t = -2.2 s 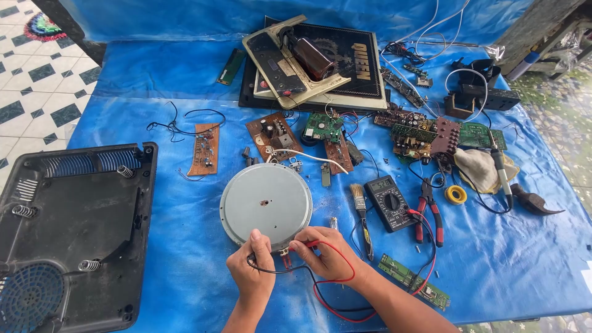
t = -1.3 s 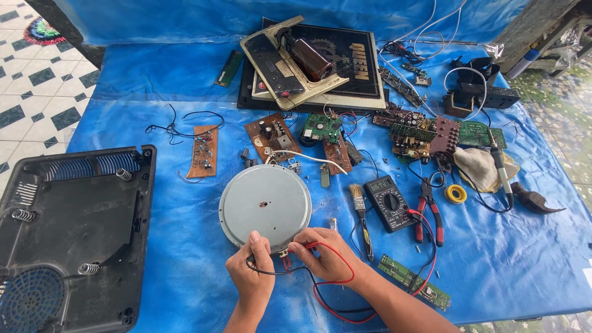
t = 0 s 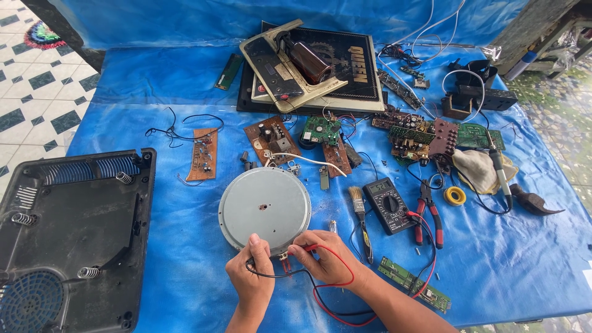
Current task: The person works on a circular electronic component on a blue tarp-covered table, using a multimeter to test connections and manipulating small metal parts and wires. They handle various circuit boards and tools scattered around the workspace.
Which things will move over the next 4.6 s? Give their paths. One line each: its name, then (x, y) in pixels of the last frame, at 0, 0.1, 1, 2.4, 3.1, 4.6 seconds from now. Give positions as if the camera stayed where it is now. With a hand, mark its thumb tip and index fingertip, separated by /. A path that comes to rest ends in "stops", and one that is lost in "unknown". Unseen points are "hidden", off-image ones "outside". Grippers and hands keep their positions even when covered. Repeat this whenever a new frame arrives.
round gray metal heating plate: (265, 209) (265, 209) (265, 209) (265, 209) (264, 213) (233, 256)
white sleeved wire with metal terminal: (308, 160) (308, 160) (308, 160) (308, 160) (308, 160) (334, 162)
red multimeter probe: (309, 248) (309, 248) (309, 249) (484, 236) (483, 258) (483, 258)
black multimeter probe: (252, 262) (252, 262) (251, 262) (415, 191) stops
left hand: (256, 238)/(269, 261) (256, 238)/(268, 261) (255, 239)/(268, 260) (243, 263)/(232, 258) (221, 227)/(218, 224) (206, 285)/(184, 265)
right hand: (291, 251)/(292, 250) (291, 252)/(292, 251) (290, 253)/(290, 253) (470, 234)/(494, 207) (302, 222)/(315, 196) (281, 151)/(280, 141)

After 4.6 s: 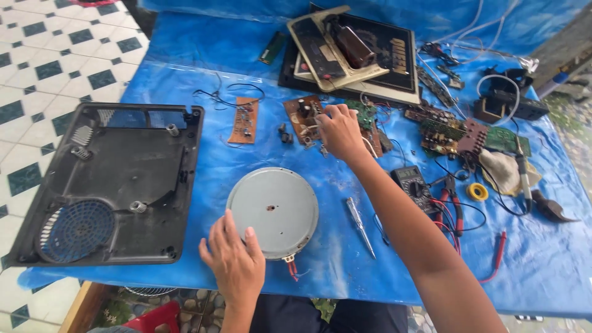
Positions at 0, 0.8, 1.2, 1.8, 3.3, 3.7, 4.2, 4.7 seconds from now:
white sleeved wire with metal terminal: (366, 143) (370, 140) (374, 156) (375, 171) (373, 162) (331, 193) (330, 213) (335, 187)
left hand: (249, 230)/(229, 211) (248, 230)/(228, 211) (248, 230)/(228, 212) (248, 230)/(229, 211) (247, 229)/(228, 211) (267, 231)/(256, 219) (315, 230)/(313, 221) (240, 243)/(229, 233)
right hand: (319, 126)/(319, 117) (319, 135)/(313, 127) (315, 153)/(318, 148) (313, 162)/(310, 154) (314, 182)/(310, 180) (318, 177)/(313, 173) (311, 179)/(307, 173) (273, 200)/(266, 196)

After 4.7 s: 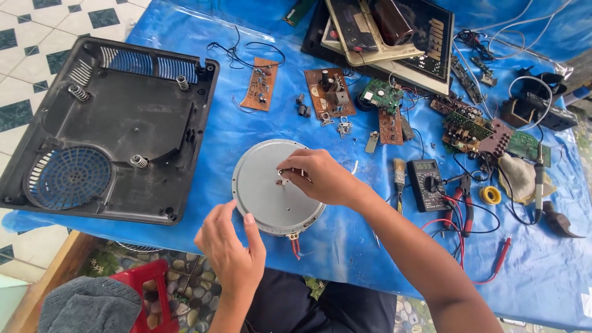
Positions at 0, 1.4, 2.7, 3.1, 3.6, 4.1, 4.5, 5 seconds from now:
white sleeved wire with metal terminal: (353, 170) (338, 164) (331, 151) (331, 150) (333, 149) (343, 157) (350, 177) (346, 176)
left hand: (247, 216)/(236, 203) (250, 208)/(233, 189) (276, 203)/(260, 177) (280, 203)/(254, 173) (279, 202)/(254, 172) (279, 201)/(271, 175) stops
right hand: (285, 174)/(277, 170) (284, 185)/(275, 179) (281, 183)/(272, 179) (281, 184)/(274, 179) (293, 183)/(282, 170) (303, 186)/(294, 178) (304, 192)/(289, 179) (284, 185)/(284, 172)

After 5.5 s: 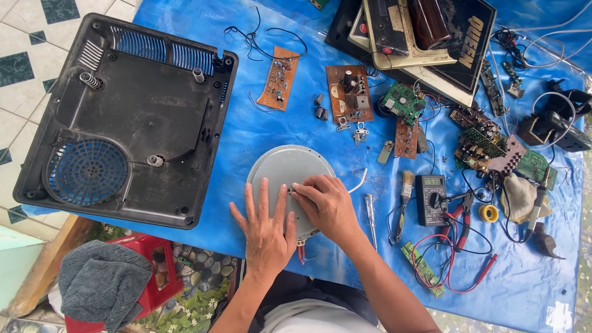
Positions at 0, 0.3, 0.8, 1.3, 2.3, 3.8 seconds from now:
left hand: (293, 213)/(285, 187) (291, 215)/(284, 190) (290, 215)/(288, 191) (289, 215)/(285, 191) (286, 216)/(288, 191) (288, 216)/(290, 198)

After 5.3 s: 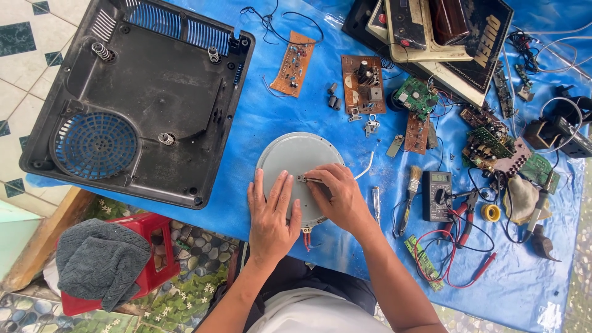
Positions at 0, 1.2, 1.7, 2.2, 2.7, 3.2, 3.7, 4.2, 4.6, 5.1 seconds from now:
white sleeved wire with metal terminal: (362, 174) (360, 173) (364, 178) (360, 172) (364, 178) (360, 174) (359, 171) (356, 162) (361, 170) (358, 160)

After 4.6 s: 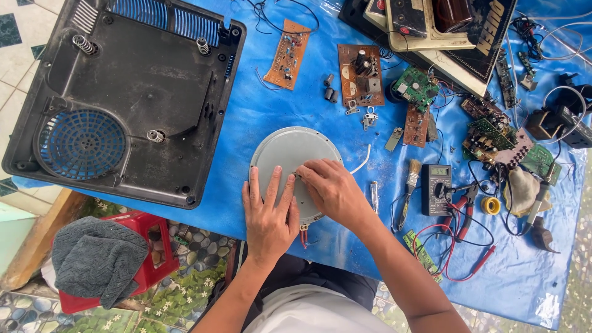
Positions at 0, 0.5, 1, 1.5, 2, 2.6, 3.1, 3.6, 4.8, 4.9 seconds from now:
white sleeved wire with metal terminal: (358, 167) (355, 158) (353, 158) (356, 160) (355, 162) (356, 169) (333, 198) (332, 205) (326, 194) (329, 196)
left hand: (292, 200)/(296, 177) (291, 199)/(296, 177) (290, 201)/(295, 176) (290, 201)/(293, 179) (289, 200)/(289, 179) (288, 200)/(285, 178) (311, 215)/(311, 211) (306, 205)/(318, 216) (285, 191)/(299, 214) (285, 192)/(298, 213)
right hand: (305, 177)/(294, 172) (306, 176)/(296, 171) (305, 179)/(298, 172) (307, 180)/(301, 173) (308, 186)/(306, 179) (315, 180)/(313, 175) (320, 202)/(315, 199) (318, 209)/(313, 202) (342, 202)/(327, 197) (341, 200)/(331, 196)

